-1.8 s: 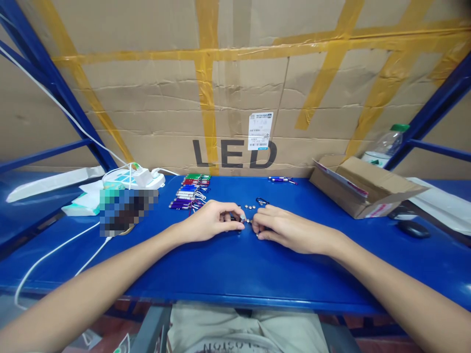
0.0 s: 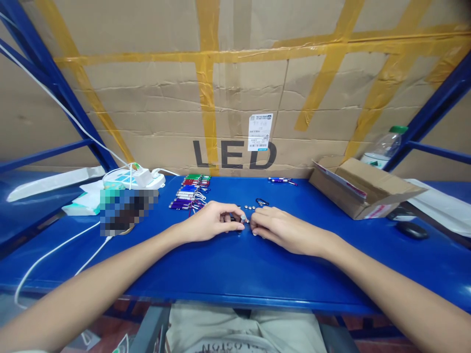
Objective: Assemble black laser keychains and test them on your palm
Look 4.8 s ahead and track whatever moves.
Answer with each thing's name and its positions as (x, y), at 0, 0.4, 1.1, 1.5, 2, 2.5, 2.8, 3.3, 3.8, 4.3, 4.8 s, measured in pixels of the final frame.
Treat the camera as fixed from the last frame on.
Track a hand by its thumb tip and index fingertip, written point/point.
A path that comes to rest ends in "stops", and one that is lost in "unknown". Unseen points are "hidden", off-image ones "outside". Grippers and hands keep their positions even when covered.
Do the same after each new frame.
right hand: (253, 231)/(256, 236) (265, 237)/(266, 234) (264, 240)/(265, 234) (268, 241)/(274, 239) (271, 234)/(273, 235) (270, 240)/(274, 240) (265, 234)/(270, 240) (269, 234)/(274, 232) (270, 233)/(275, 233) (264, 229)/(269, 234) (264, 225)/(267, 230)

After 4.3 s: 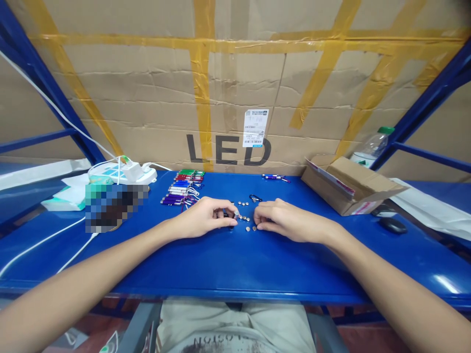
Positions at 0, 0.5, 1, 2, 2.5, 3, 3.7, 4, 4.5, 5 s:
black laser barrel: (227, 215) (228, 214) (232, 218) (237, 221) (239, 221) (239, 222) (236, 221) stops
silver button battery: (254, 228) (254, 228) (254, 228) hidden hidden hidden (240, 221) stops
right hand: (256, 224)/(261, 229) (256, 220)/(259, 225) (261, 227)/(256, 224) (250, 223)/(245, 212) (248, 222)/(243, 211) (248, 222)/(242, 213) (246, 224)/(243, 218) (242, 223)/(240, 217) (257, 216)/(254, 215) (256, 229)/(252, 225)

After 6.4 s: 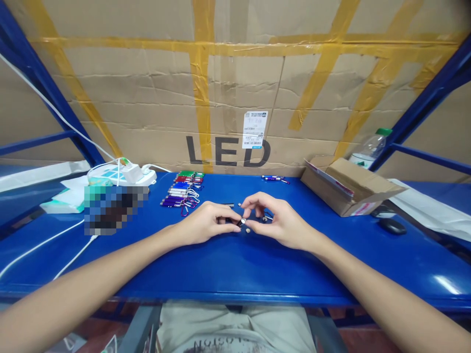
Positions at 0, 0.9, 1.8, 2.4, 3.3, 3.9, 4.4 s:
silver button battery: (248, 230) (244, 218) (245, 219) hidden hidden hidden hidden
left hand: (240, 230)/(244, 226) (238, 229)/(241, 222) (241, 231)/(242, 224) (239, 227)/(242, 221) (239, 224)/(243, 221) (238, 220)/(238, 219) (234, 215)/(231, 218)
right hand: (246, 221)/(244, 210) (252, 223)/(249, 216) (251, 218)/(249, 210) (267, 222)/(264, 224) (249, 213)/(250, 217) (246, 215)/(249, 221) (243, 214)/(250, 219)

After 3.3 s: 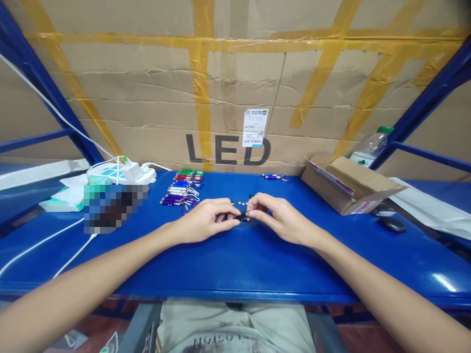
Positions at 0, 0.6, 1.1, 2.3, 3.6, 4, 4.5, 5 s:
left hand: (239, 222)/(243, 219) (238, 219)/(238, 217) (235, 213)/(231, 217) (238, 211)/(240, 209) (236, 218)/(240, 213) (236, 215)/(241, 212) (238, 219)/(239, 214) (240, 220)/(235, 218)

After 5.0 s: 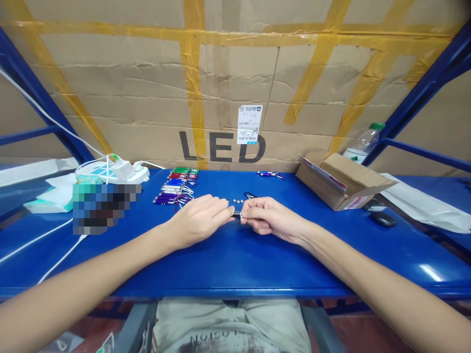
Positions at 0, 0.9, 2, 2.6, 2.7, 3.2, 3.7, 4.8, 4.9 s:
black laser barrel: (235, 215) (230, 209) (228, 208) (228, 210) (227, 209) (228, 202) (231, 207) (232, 211) (232, 211)
end cap with black carabiner: hidden hidden (265, 219) (249, 209) (246, 202) (243, 200) (243, 202) (243, 207) (243, 207)
left hand: (233, 218)/(229, 216) (233, 211)/(233, 211) (233, 212)/(233, 208) (233, 216)/(233, 208) (233, 216)/(231, 208) (231, 206)/(226, 213) (232, 212)/(237, 210) (235, 215)/(239, 220) (235, 216)/(239, 220)
right hand: (239, 214)/(244, 221) (242, 209)/(244, 217) (268, 229)/(276, 226) (248, 210)/(258, 211) (247, 204)/(250, 205) (246, 197)/(249, 206) (244, 198)/(248, 209) (243, 200)/(247, 216) (244, 200)/(248, 215)

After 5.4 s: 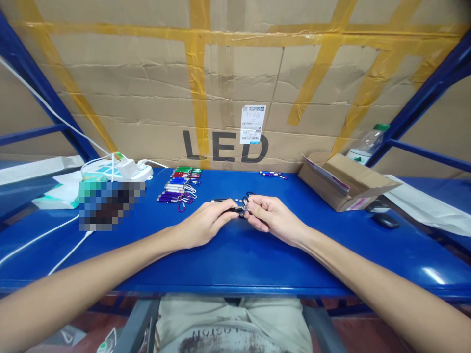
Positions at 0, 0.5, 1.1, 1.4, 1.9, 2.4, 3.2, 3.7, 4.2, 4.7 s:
black laser barrel: (235, 210) (231, 199) (225, 197) (225, 200) (223, 200) (227, 206) (233, 243) stops
end cap with black carabiner: (245, 206) (248, 199) (248, 198) (249, 199) (250, 200) (249, 209) (254, 246) stops
black laser barrel: hidden (229, 213) (229, 213) (229, 213) (229, 213) (229, 213) (229, 213) (227, 212) (226, 202) (225, 205)
left hand: (238, 212)/(240, 217) (234, 204)/(236, 206) (231, 201)/(235, 196) (232, 204)/(236, 198) (231, 204)/(234, 201) (232, 209)/(236, 206) (237, 253)/(234, 244) (228, 214)/(231, 209) (227, 204)/(227, 202) (233, 208)/(230, 204)
right hand: (247, 200)/(247, 215) (251, 194)/(256, 211) (249, 203)/(255, 201) (251, 201)/(255, 199) (251, 201)/(249, 200) (252, 204)/(249, 207) (253, 241)/(260, 239) (240, 219)/(234, 211) (240, 217)/(234, 209) (244, 218)/(240, 215)

